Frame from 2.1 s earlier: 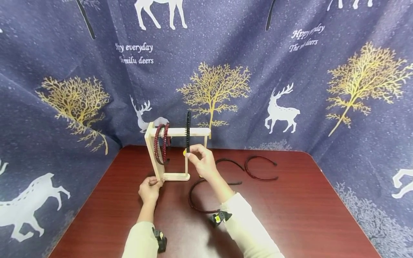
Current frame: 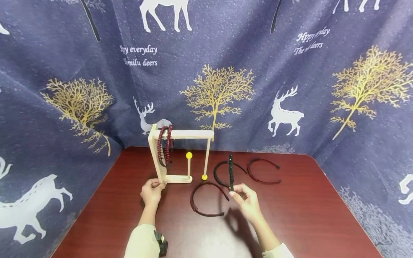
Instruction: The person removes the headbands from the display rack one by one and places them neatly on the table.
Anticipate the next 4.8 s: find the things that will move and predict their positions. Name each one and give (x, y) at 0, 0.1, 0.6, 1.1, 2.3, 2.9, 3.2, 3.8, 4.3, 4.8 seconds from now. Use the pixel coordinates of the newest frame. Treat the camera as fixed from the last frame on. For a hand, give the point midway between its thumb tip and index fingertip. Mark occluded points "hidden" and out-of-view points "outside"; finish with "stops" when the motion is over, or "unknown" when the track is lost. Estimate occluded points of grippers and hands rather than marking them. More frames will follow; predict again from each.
black toothed headband: (231, 172) (232, 173) (233, 179) (235, 188) (244, 204) stops
right hand: (230, 193) (232, 195) (240, 204) (246, 214) (253, 224) (247, 208) (237, 198) (219, 179) (208, 170) (193, 163)

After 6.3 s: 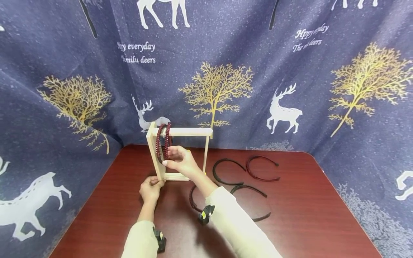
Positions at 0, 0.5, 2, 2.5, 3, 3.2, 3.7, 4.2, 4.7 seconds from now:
dark red toothed headband: (167, 140) (168, 141) (208, 130) (222, 137) (235, 147) (239, 151) (251, 161) (266, 173) (285, 181)
right hand: (165, 156) (166, 162) (203, 152) (217, 158) (230, 167) (235, 172) (248, 182) (263, 194) (283, 202)

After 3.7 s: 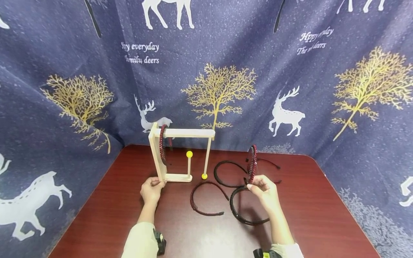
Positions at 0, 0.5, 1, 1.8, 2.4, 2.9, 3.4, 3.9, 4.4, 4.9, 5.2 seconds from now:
dark red toothed headband: (253, 163) (268, 176) (287, 185) (294, 192) (281, 199) (284, 203) stops
right hand: (250, 185) (265, 197) (285, 206) (297, 213) (291, 214) (292, 217) (293, 214) (282, 201) (261, 188) (241, 180) (232, 176)

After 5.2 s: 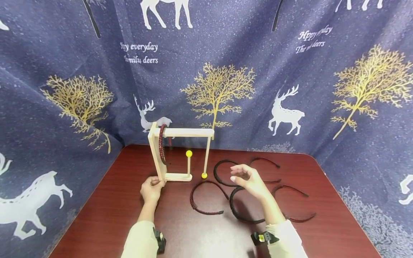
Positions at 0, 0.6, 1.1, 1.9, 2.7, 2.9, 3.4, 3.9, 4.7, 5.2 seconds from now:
dark red toothed headband: (161, 143) (161, 143) (161, 143) (161, 143) (161, 143) (161, 143) (163, 142) (161, 136) (184, 129) (199, 128)
right hand: (231, 175) (214, 170) (202, 167) (180, 163) (164, 157) (161, 158) (164, 159) (164, 156) (184, 149) (197, 149)

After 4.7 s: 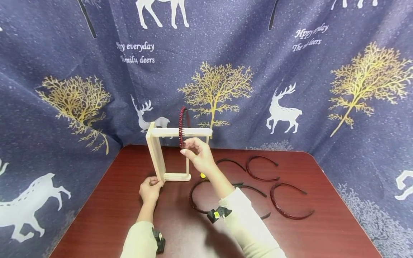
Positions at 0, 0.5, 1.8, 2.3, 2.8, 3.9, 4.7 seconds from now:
dark red toothed headband: (182, 128) (197, 127) (228, 141) (236, 147) (249, 155) (285, 165) (301, 167)
right hand: (182, 149) (196, 148) (226, 161) (235, 165) (251, 172) (287, 179) (301, 180)

